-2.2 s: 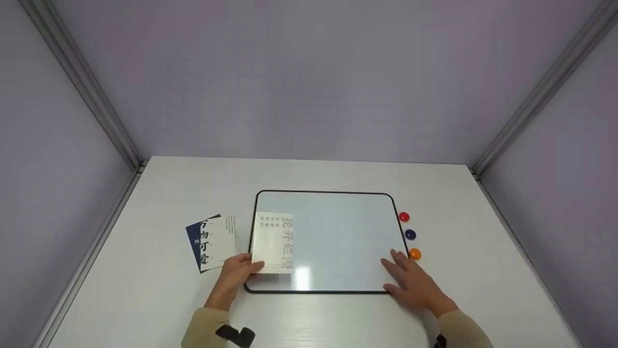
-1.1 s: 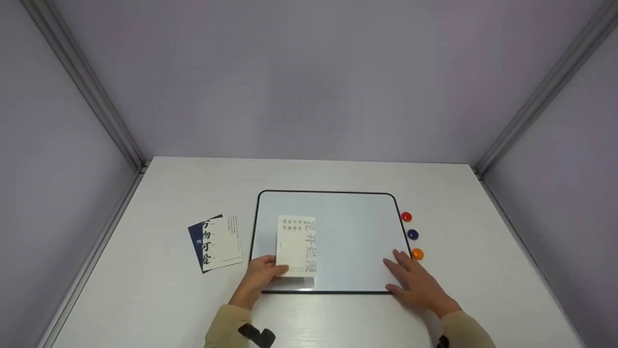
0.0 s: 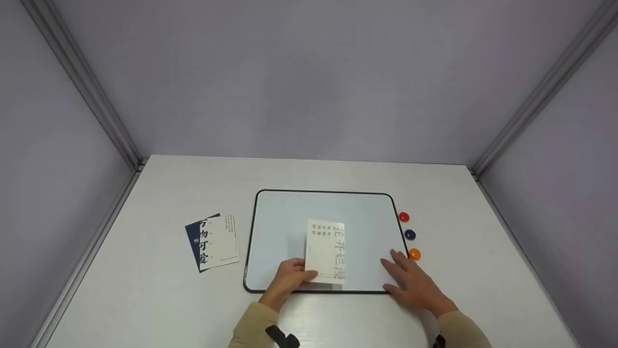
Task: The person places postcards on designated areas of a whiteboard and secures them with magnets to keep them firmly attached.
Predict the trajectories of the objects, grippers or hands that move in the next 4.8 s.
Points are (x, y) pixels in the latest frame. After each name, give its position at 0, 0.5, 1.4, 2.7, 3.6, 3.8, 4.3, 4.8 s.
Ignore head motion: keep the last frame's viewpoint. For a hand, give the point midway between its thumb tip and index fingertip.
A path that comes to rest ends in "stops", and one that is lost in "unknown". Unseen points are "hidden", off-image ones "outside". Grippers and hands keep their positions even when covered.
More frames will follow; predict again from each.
white postcard with pale silver characters: (325, 251) (333, 251) (348, 252) (356, 255) (361, 258) stops
left hand: (316, 266) (324, 266) (339, 266) (346, 268) stops

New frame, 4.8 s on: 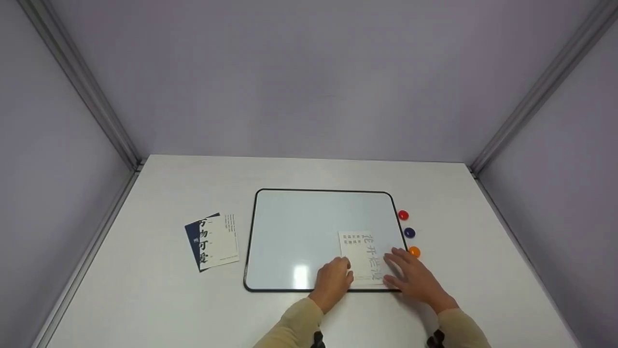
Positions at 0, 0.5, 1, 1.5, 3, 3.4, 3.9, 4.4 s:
left hand: (350, 268) (358, 279) (358, 284) (357, 287) (366, 288) unknown
right hand: (383, 264) (397, 257) (409, 253) (416, 253) (414, 251) (414, 250) (413, 249) (409, 246)

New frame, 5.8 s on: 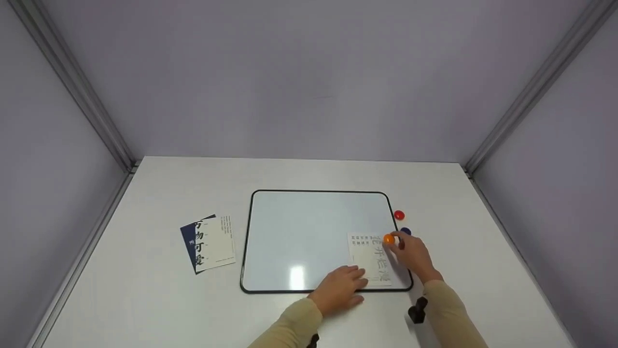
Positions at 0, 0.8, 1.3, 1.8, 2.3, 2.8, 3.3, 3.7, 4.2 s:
orange round magnet: (388, 239) (371, 233) (367, 231) stops
right hand: (388, 238) (371, 232) (367, 230) (365, 230) (363, 228) (362, 230) (362, 230) (365, 228) (370, 236)

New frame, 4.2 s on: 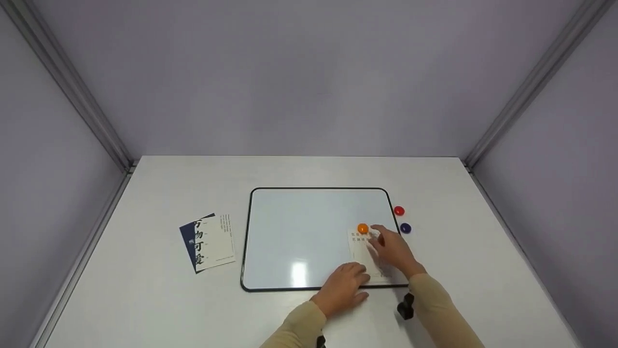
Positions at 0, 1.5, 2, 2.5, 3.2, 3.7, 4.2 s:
left hand: (368, 284) (337, 270) (319, 266) (304, 262) (282, 255) (266, 251) (250, 249)
right hand: (370, 232) (381, 260) (379, 266) stops

